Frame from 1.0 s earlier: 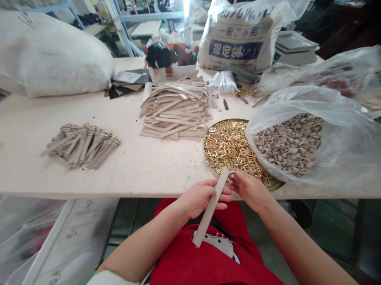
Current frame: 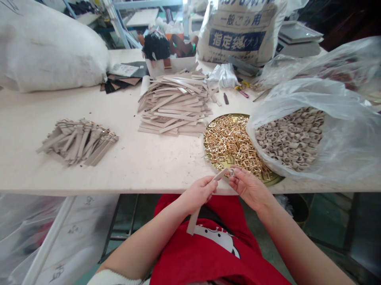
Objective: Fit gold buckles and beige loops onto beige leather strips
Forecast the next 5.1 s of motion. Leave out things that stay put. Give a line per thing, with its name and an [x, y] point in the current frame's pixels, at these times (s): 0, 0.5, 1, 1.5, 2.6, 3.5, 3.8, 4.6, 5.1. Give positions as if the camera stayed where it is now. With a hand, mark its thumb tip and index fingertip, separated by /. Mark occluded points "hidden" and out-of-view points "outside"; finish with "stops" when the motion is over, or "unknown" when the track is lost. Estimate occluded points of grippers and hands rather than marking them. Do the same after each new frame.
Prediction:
beige leather strip: [204, 196] [217, 183] [218, 183] [206, 202] [212, 181] [216, 187] [210, 172] [203, 164] [203, 171]
small beige loop: [232, 172] [228, 178] [225, 181] [223, 181] [220, 177] [226, 181] hidden hidden hidden
left hand: [219, 184]/[224, 182] [213, 179]/[216, 185] [216, 186]/[214, 190] [215, 188]/[216, 190] [214, 183]/[219, 187] [215, 189]/[218, 188] [207, 175]/[210, 175] [209, 166]/[207, 171] [212, 175]/[208, 179]
right hand: [234, 171]/[233, 168] [231, 174]/[228, 173] [226, 176]/[223, 176] [224, 178]/[222, 177] [221, 174]/[219, 172] [221, 181]/[221, 179] [215, 168]/[213, 168] [215, 168]/[216, 169] [214, 173]/[215, 174]

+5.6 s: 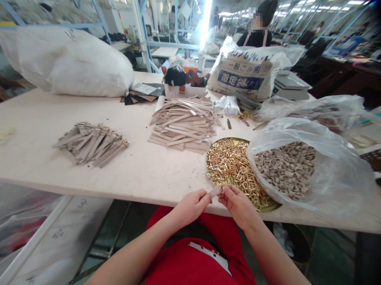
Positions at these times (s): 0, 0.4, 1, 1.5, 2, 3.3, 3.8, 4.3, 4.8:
beige leather strip: [213, 193] [215, 192] [215, 196] [219, 197] [216, 193] [218, 192] [216, 199] [222, 199] [220, 212]
gold buckle: [221, 189] [210, 197] [211, 199] [209, 197] hidden hidden hidden [212, 198] [212, 203]
small beige loop: hidden hidden hidden hidden hidden [225, 193] [220, 199] [218, 198] [218, 206]
left hand: [210, 194]/[211, 203] [216, 200]/[215, 201] [213, 196]/[211, 203] [220, 200]/[216, 197] [222, 196]/[215, 202] [218, 195]/[216, 204] [219, 202]/[220, 203] [216, 202]/[215, 195] [216, 207]/[213, 204]
right hand: [224, 187]/[222, 190] [215, 195]/[214, 193] [216, 197]/[217, 200] [225, 202]/[223, 203] [267, 169]/[266, 169] [228, 194]/[225, 192] [223, 196]/[221, 194] [230, 193]/[220, 198] [221, 205]/[221, 209]

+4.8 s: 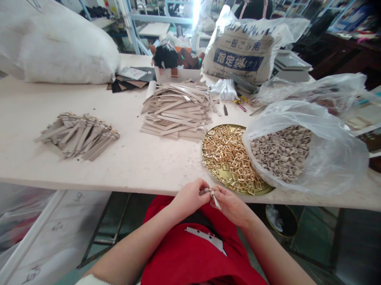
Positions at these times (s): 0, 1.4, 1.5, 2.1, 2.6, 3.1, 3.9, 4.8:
beige leather strip: [214, 198] [209, 196] [210, 196] [204, 201] [206, 199] [206, 200] [206, 198] [197, 199]
gold buckle: [207, 190] [221, 187] [223, 186] [222, 189] [218, 194] [219, 193] [219, 193] [224, 188]
left hand: [210, 194]/[208, 192] [213, 195]/[214, 195] [214, 196]/[215, 197] [212, 197]/[213, 199] [211, 199]/[214, 202] [207, 199]/[214, 202] [211, 199]/[205, 209] [216, 196]/[210, 197]
right hand: [215, 192]/[215, 195] [216, 185]/[215, 186] [218, 184]/[216, 186] [216, 187]/[215, 189] [211, 194]/[212, 194] [212, 194]/[212, 195] [212, 191]/[212, 193] [219, 184]/[214, 190]

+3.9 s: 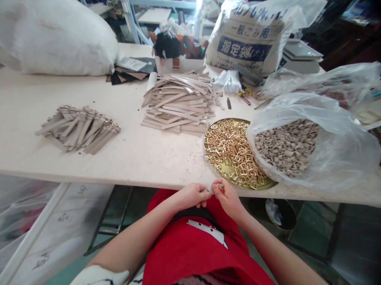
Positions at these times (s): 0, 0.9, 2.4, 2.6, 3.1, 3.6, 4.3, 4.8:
beige leather strip: [208, 192] [199, 193] [176, 161] [173, 157] stops
gold buckle: [220, 187] [226, 182] [194, 162] [192, 157] stops
small beige loop: [211, 190] [216, 186] [190, 161] [189, 157] stops
beige leather strip: hidden hidden hidden hidden [165, 126] [202, 200] [206, 200] [216, 182]
small beige loop: hidden hidden hidden hidden hidden hidden [239, 168] [231, 172]
left hand: [212, 193]/[207, 203] [218, 190]/[211, 191] [188, 157]/[183, 157] [171, 129]/[169, 128] [165, 122]/[158, 120] [215, 190]/[219, 194] [214, 178]/[229, 188] [213, 183]/[216, 193]
right hand: [214, 185]/[213, 187] [221, 178]/[216, 184] [205, 174]/[203, 170] [207, 177]/[203, 174] [215, 171]/[212, 169] [269, 148]/[267, 145] [242, 170]/[237, 161] [233, 171]/[229, 167]

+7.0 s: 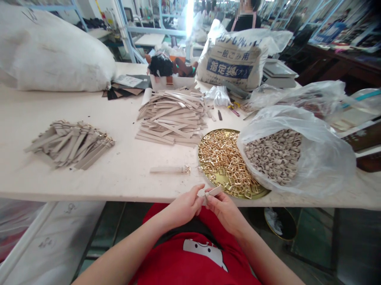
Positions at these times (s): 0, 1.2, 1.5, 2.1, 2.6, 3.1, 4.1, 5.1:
beige leather strip: [208, 194] [193, 197] [196, 200] [208, 191] [210, 190] [212, 193] [216, 190] [213, 193]
small beige loop: [203, 196] [199, 180] hidden hidden hidden hidden hidden hidden
gold buckle: hidden [212, 186] [212, 188] [218, 182] [207, 195] [206, 194] [209, 192] [211, 198]
left hand: [204, 198]/[206, 189] [206, 183]/[203, 189] [212, 188]/[207, 195] [206, 193]/[205, 201] [209, 193]/[207, 201] [209, 197]/[203, 203] [213, 195]/[204, 198] [212, 196]/[207, 204]
right hand: [208, 198]/[205, 194] [210, 190]/[211, 192] [211, 193]/[211, 191] [220, 184]/[220, 179] [211, 191]/[210, 191] [209, 194]/[212, 195] [212, 191]/[213, 194] [212, 196]/[213, 200]

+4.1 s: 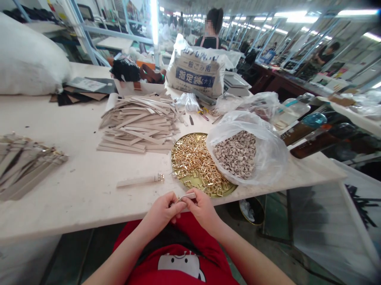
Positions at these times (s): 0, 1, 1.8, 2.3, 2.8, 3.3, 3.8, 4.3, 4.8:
beige leather strip: [187, 197] [183, 202] [181, 200] [180, 195] [180, 196] [181, 193] [188, 182] [182, 192] [180, 194]
small beige loop: hidden hidden hidden hidden hidden hidden [203, 172] [186, 191] [184, 193]
left hand: [184, 203]/[176, 209] [182, 205]/[179, 215] [183, 205]/[179, 203] [184, 197]/[184, 187] [184, 197]/[186, 189] [182, 192]/[181, 202] [188, 183]/[186, 194] [182, 193]/[181, 203] [181, 196]/[180, 205]
right hand: [183, 199]/[185, 202] [183, 205]/[184, 208] [185, 202]/[185, 205] [184, 207]/[184, 206] [181, 201]/[181, 201] [216, 150]/[217, 152] [200, 176]/[204, 176] [188, 189]/[191, 191] [186, 193]/[185, 190]

